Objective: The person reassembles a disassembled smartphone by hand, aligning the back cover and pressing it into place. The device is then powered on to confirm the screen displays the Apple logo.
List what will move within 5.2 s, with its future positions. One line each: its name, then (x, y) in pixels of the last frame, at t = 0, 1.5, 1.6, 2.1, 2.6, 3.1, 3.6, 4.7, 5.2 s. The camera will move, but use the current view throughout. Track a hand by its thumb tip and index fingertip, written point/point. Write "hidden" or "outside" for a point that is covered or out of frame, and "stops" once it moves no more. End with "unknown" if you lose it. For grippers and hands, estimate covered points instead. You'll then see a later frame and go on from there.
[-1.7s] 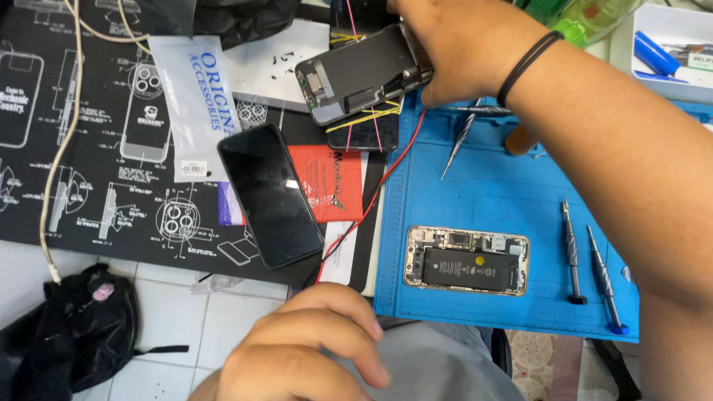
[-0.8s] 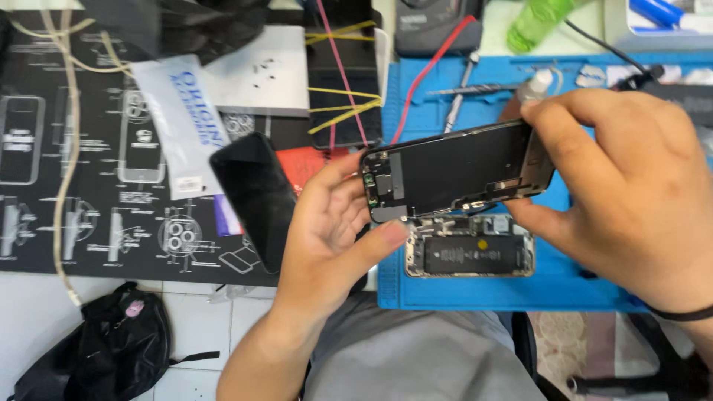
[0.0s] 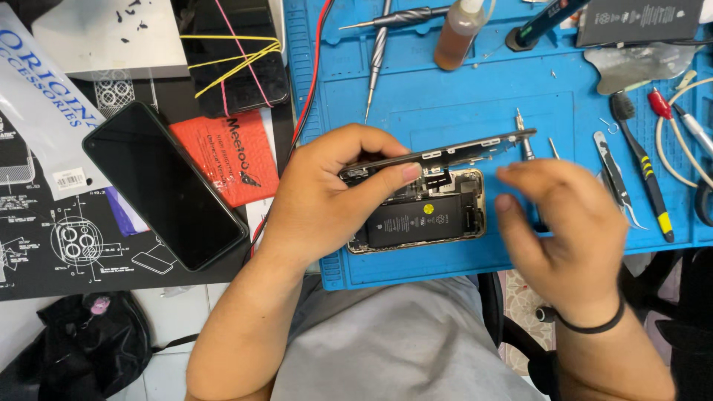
black phone screen assembly: (437, 155) (430, 175) (430, 174) (429, 180) (425, 178) stops
left hand: (412, 173)/(405, 159) (410, 193)/(402, 179) (410, 192)/(401, 178) (408, 194)/(402, 183) (404, 193)/(396, 182) stops
right hand: (499, 193)/(507, 171) (442, 215)/(423, 194) (442, 215)/(421, 190) (438, 217)/(421, 199) (437, 216)/(417, 201) (439, 217)/(421, 204) (437, 218)/(418, 198) (433, 218)/(417, 196) (427, 217)/(420, 195)

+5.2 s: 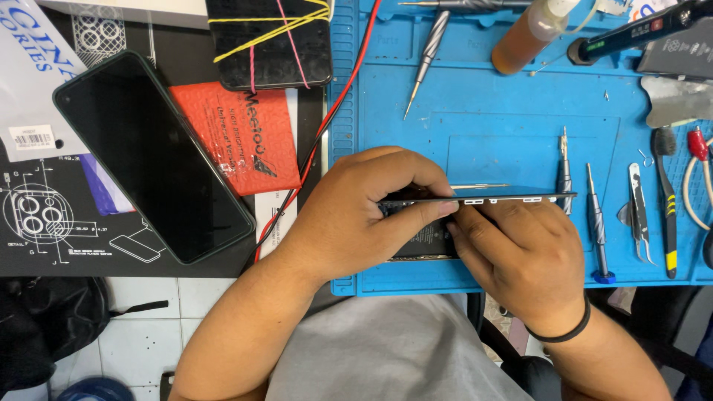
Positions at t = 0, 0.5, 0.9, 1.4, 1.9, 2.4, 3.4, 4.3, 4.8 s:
right hand: (460, 228)/(460, 205) (450, 228)/(454, 205) (447, 234)/(458, 204) (445, 237)/(457, 206) (443, 235)/(460, 204) (446, 236)/(460, 210) (456, 240)/(466, 209) (446, 242)/(461, 212) (443, 245)/(459, 208)

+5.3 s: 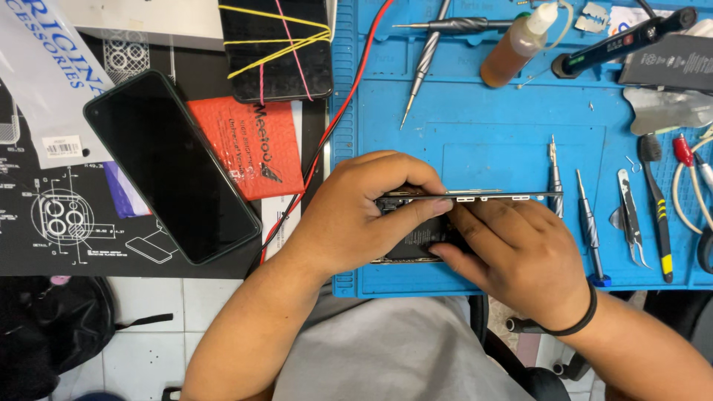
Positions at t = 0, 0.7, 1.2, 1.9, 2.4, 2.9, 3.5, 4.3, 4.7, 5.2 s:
right hand: (439, 249)/(452, 205) (441, 247)/(448, 213) (426, 253)/(450, 211) (423, 259)/(447, 216) (429, 262)/(446, 212) (430, 255)/(445, 216) (433, 259)/(446, 214) (423, 251)/(442, 204) (419, 257)/(441, 210) (419, 253)/(438, 221)

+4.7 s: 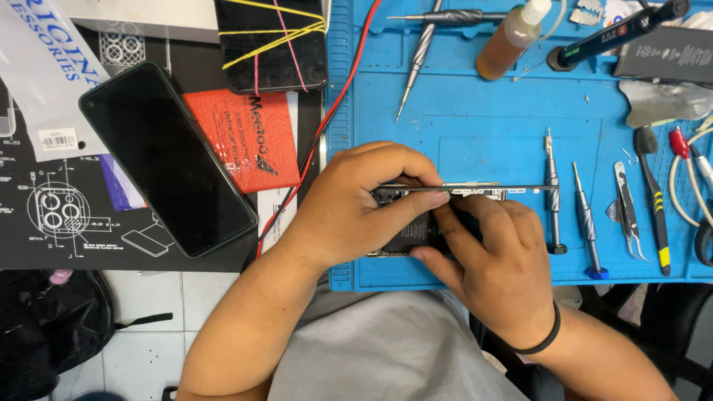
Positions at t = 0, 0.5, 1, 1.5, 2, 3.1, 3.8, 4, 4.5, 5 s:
black phone screen assembly: (466, 188) (466, 189) (472, 198) (472, 198) (473, 195) (476, 200) (474, 198) (476, 197) (482, 196) (482, 197)
left hand: (439, 198)/(433, 182) (440, 202)/(433, 187) (408, 213)/(438, 179) (407, 213)/(432, 180) (412, 209)/(430, 178) (412, 216)/(436, 187) (409, 212)/(439, 184) (408, 214)/(443, 183) (410, 210)/(443, 186) (404, 210)/(443, 181)
right hand: (417, 250)/(439, 203) (417, 246)/(435, 213) (415, 243)/(433, 211) (423, 243)/(442, 209) (420, 243)/(437, 204) (419, 241)/(439, 208) (440, 219)/(447, 203) (441, 213)/(444, 201) (436, 210)/(441, 203) (437, 221)/(444, 206)

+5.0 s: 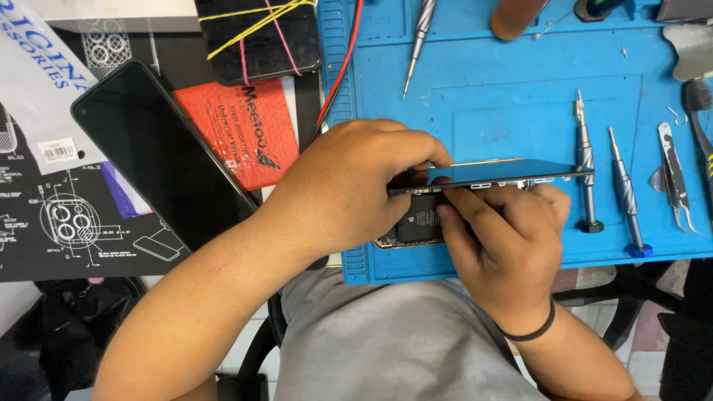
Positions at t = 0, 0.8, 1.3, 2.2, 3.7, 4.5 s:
black phone screen assembly: (489, 177) (492, 177) (490, 179) (488, 175) (503, 169) (506, 158)
left hand: (407, 196)/(445, 163) (416, 190)/(443, 165) (427, 190)/(441, 170) (477, 204)/(445, 186) (462, 187)/(461, 166) (465, 176)/(464, 159)
right hand: (445, 206)/(450, 189) (434, 218)/(442, 191) (399, 241)/(444, 191) (425, 240)/(453, 203) (444, 238)/(471, 200) (467, 222)/(488, 191)

